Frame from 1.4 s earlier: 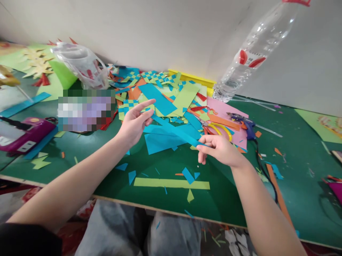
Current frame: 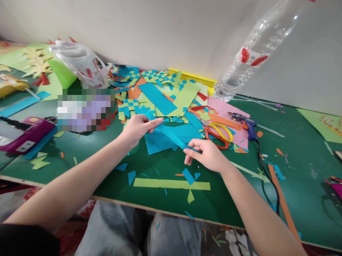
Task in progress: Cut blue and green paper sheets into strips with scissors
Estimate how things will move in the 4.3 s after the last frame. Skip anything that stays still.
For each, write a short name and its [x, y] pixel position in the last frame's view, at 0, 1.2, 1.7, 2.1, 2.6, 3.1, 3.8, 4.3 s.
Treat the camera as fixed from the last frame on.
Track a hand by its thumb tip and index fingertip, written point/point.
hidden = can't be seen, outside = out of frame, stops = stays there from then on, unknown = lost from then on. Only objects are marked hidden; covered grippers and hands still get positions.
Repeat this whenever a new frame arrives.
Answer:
blue paper strip: [167, 133] [172, 132] [170, 142] [170, 144] [169, 142] [165, 145] stops
left hand: [162, 120]/[150, 130] [166, 128]/[167, 121] [172, 147]/[169, 144] [171, 147]/[169, 143] [169, 144]/[168, 141] [172, 150]/[174, 144] [172, 150]/[177, 146] [169, 147]/[171, 141]
right hand: [185, 150]/[189, 155] [190, 142]/[193, 147] [187, 147]/[186, 148] [186, 148]/[186, 149] [188, 147]/[188, 149] [183, 151]/[185, 153] [182, 153]/[183, 154] [185, 150]/[185, 153]

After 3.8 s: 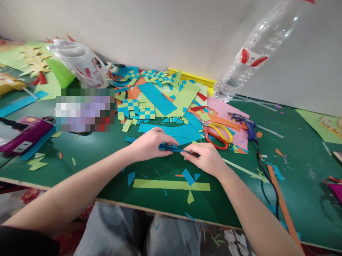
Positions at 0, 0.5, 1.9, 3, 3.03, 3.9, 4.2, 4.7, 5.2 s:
blue paper strip: [165, 146] [166, 144] [174, 133] [173, 134] [173, 134] [175, 145] [172, 142] [172, 141] [170, 141]
scissors with red and yellow handles: [209, 127] [209, 127] [209, 127] [209, 127] [209, 127] [209, 127] [208, 127] [214, 119] [205, 131]
left hand: [172, 151]/[177, 147] [169, 148]/[171, 142] [160, 135]/[159, 129] [160, 122]/[160, 114] [162, 124]/[163, 117] [171, 148]/[173, 144] [166, 143]/[169, 141] [171, 148]/[177, 137] [168, 140]/[171, 137]
right hand: [182, 153]/[183, 155] [185, 151]/[185, 154] [200, 137]/[200, 140] [195, 138]/[195, 137] [194, 139]/[193, 137] [210, 133]/[214, 128] [211, 132]/[215, 128] [213, 131]/[221, 121] [205, 142]/[208, 128]

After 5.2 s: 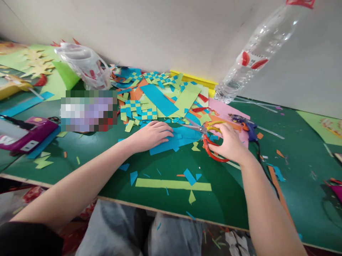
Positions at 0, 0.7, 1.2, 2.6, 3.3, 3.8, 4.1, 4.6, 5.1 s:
blue paper strip: [172, 141] [172, 140] [172, 140] [172, 140] [172, 141] [172, 141] [174, 141] [182, 136] [181, 136]
scissors with red and yellow handles: [206, 132] [203, 141] [203, 142] [201, 144] [198, 144] stops
left hand: [170, 141]/[173, 137] [169, 138]/[170, 137] [169, 140]/[170, 140] [165, 138]/[179, 140] [164, 139]/[180, 140] [165, 139]/[180, 139] [170, 136]/[181, 132] [165, 139]/[178, 140] [166, 139]/[178, 140]
right hand: [207, 143]/[210, 129] [207, 150]/[204, 137] [209, 149]/[203, 138] [207, 150]/[201, 140] [203, 151]/[199, 141] [204, 151]/[200, 142] [205, 151]/[201, 141] [205, 151]/[200, 141] [203, 150]/[198, 141]

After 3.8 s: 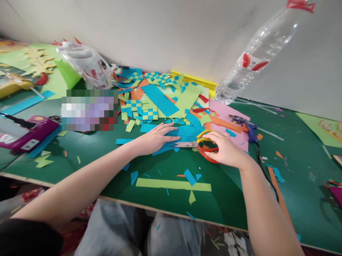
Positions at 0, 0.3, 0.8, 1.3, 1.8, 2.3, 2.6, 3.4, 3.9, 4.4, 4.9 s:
blue paper strip: [172, 142] [175, 141] [182, 137] stops

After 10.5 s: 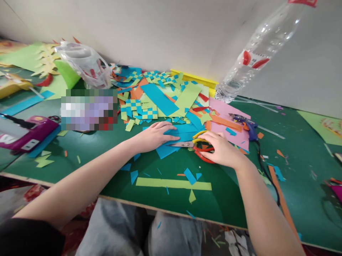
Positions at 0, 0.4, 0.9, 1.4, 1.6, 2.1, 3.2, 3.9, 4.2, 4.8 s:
scissors with red and yellow handles: [194, 144] [193, 145] [194, 144] [196, 144] [196, 145] [195, 144] [192, 145] [188, 146] stops
right hand: [200, 152]/[195, 142] [199, 152]/[194, 142] [199, 152]/[195, 141] [202, 152]/[197, 142] [203, 152]/[199, 142] [200, 152]/[196, 141] [196, 152]/[193, 142] [193, 153]/[190, 142] [191, 154]/[187, 145] [191, 154]/[187, 144]

